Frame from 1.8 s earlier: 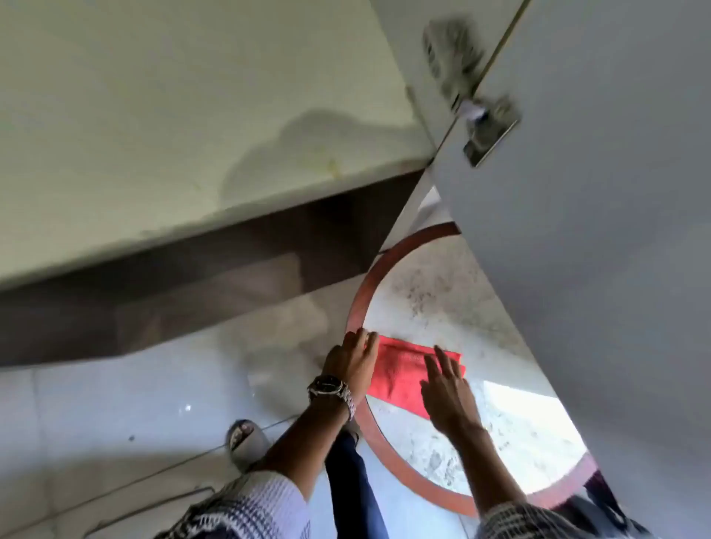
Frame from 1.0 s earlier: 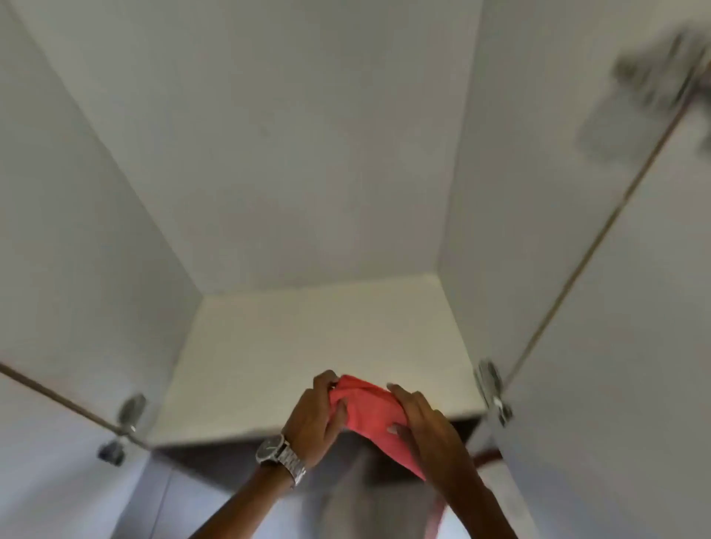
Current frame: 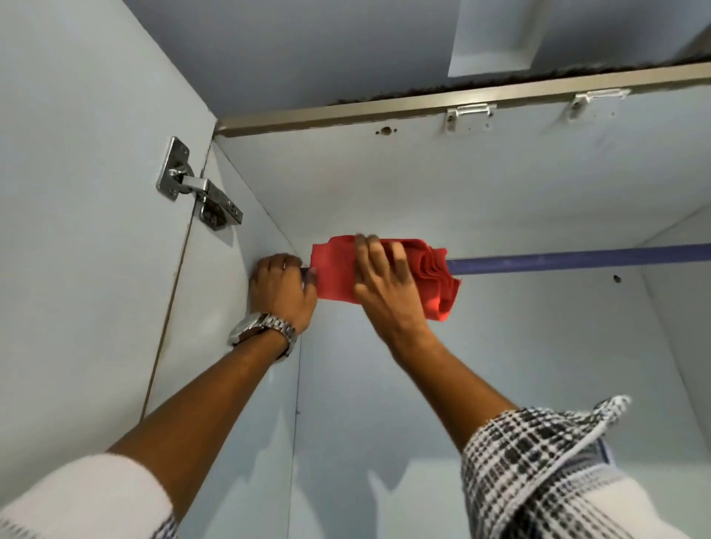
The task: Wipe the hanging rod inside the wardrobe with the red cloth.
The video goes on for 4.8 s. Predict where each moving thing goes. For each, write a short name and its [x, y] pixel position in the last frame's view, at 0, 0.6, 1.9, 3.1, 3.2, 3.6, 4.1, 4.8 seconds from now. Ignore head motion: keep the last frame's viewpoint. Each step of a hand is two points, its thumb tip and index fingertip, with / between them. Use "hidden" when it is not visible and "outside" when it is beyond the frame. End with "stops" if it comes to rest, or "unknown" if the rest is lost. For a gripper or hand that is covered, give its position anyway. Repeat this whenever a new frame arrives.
red cloth: [383, 275] [486, 277] [531, 293] [637, 308] [702, 305] outside [494, 313] [395, 308]
left hand: [308, 270]/[298, 264] [396, 294]/[357, 257] [395, 304]/[375, 256] [527, 306]/[508, 254] [575, 302]/[551, 252] [594, 303]/[583, 247] [390, 307]/[376, 264] [308, 312]/[293, 276]
right hand: [376, 297]/[365, 278] [432, 287]/[418, 254] [469, 264]/[466, 239] [553, 259]/[555, 258] [604, 255]/[607, 256] [667, 246]/[679, 252] [441, 258]/[451, 267] [355, 281]/[363, 256]

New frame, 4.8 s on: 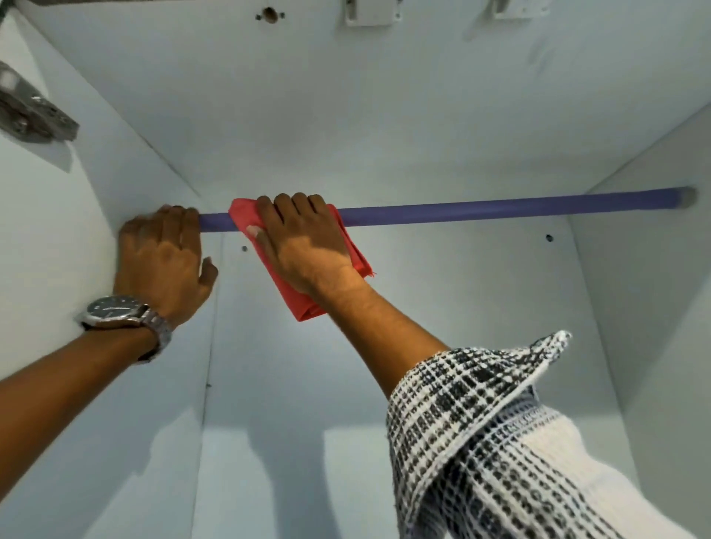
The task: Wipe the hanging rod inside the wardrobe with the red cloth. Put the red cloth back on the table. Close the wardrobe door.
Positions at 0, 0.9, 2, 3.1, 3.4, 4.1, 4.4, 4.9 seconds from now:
red cloth: [298, 258] [696, 240] hidden hidden hidden hidden hidden hidden
left hand: [202, 267]/[181, 223] [618, 263]/[615, 178] unknown
right hand: [258, 229]/[270, 201] [649, 231]/[644, 189] unknown

